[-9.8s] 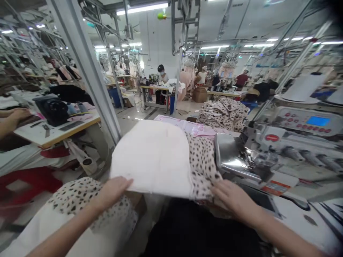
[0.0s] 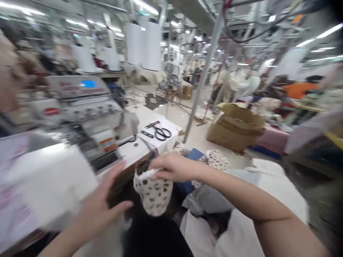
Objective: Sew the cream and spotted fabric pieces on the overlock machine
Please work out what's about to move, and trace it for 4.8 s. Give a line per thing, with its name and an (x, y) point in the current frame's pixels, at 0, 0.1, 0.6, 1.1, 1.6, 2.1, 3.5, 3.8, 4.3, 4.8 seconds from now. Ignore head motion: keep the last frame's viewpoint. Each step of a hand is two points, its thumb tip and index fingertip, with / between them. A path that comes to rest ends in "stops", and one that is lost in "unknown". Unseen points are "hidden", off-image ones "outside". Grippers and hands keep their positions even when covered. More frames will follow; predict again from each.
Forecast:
cream fabric piece: (60, 187) (60, 187) (60, 187) (60, 187) (60, 187) (60, 187) (60, 187) (75, 166) (79, 171) (80, 180)
spotted fabric piece with ears: (154, 191) (139, 208) (88, 215) (114, 209) (128, 193) (119, 212) outside (28, 237) (48, 208) (47, 201)
right hand: (154, 176)/(152, 174) (139, 183)/(138, 181) (135, 181)/(121, 188) (130, 183)/(128, 186) (147, 171)/(154, 166) (142, 198)/(145, 182) outside (100, 204)/(95, 200) (71, 201)/(85, 199) (64, 206)/(83, 210)

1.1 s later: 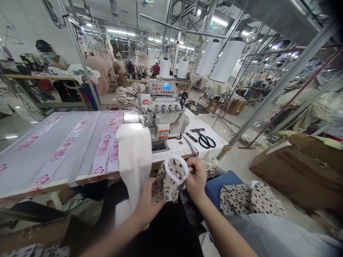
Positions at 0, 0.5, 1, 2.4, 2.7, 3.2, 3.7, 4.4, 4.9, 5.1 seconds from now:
cream fabric piece: (135, 163) (135, 163) (135, 163) (135, 163) (148, 140) (145, 146) (143, 153) hidden hidden hidden
spotted fabric piece with ears: (169, 181) (180, 175) (170, 185) (117, 184) (131, 169) (136, 158) (136, 154) (139, 152) (137, 150) (137, 149)
left hand: (162, 198)/(157, 179) (154, 184)/(155, 178) (149, 188)/(152, 179) (126, 115)/(121, 120) (140, 126)/(133, 133) (143, 127)/(139, 130) (142, 126)/(139, 130) (141, 127)/(140, 130) (139, 123)/(138, 127) (139, 124)/(138, 127)
right hand: (187, 167)/(187, 168) (200, 166)/(206, 164) (185, 186)/(191, 174) (152, 226)/(143, 218) (158, 173)/(155, 168) (144, 161)/(151, 164) (141, 162)/(148, 171) (148, 135)/(143, 130) (146, 134)/(144, 127) (150, 137)/(149, 134)

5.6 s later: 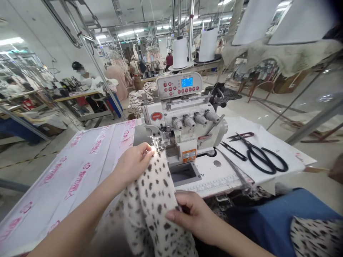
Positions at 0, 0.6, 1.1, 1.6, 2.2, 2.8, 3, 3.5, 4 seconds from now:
cream fabric piece: hidden hidden hidden hidden (145, 249) (150, 256) outside outside outside
spotted fabric piece with ears: (153, 203) (150, 201) (150, 201) (145, 196) (120, 189) (110, 210) (116, 221) (124, 235) (127, 241)
left hand: (152, 151)/(149, 155) (150, 146)/(146, 151) (146, 138)/(149, 139) (142, 124)/(142, 120) (96, 188)/(90, 168) outside/(83, 234) outside outside outside
right hand: (167, 212)/(177, 217) (171, 224)/(190, 232) (170, 205)/(187, 214) (159, 188)/(166, 194) (141, 246)/(138, 222) outside outside outside outside

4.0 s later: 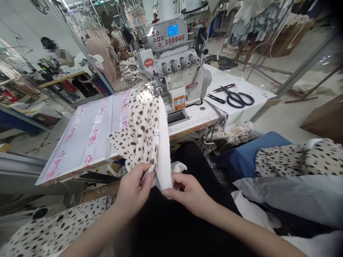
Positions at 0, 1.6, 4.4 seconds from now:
cream fabric piece: (165, 153) (164, 138) hidden
left hand: (149, 173)/(152, 170) (153, 180)/(155, 179) unknown
right hand: (163, 192)/(167, 191) (167, 180)/(163, 187) unknown

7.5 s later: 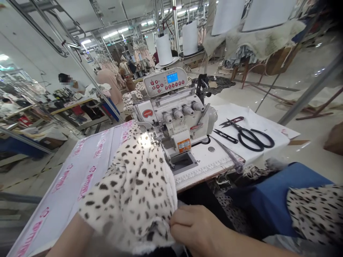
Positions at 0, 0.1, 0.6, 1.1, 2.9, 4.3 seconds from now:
cream fabric piece: (171, 189) (172, 188) (165, 181) (167, 181) (165, 170) (165, 170)
spotted fabric piece with ears: (134, 193) (133, 192) (128, 182) (140, 176) (135, 171) (137, 161)
right hand: (175, 236)/(179, 242) (178, 231)/(180, 239) (168, 223)/(168, 232) (169, 222)/(171, 226) (172, 198)/(165, 209) (168, 182)/(160, 189)

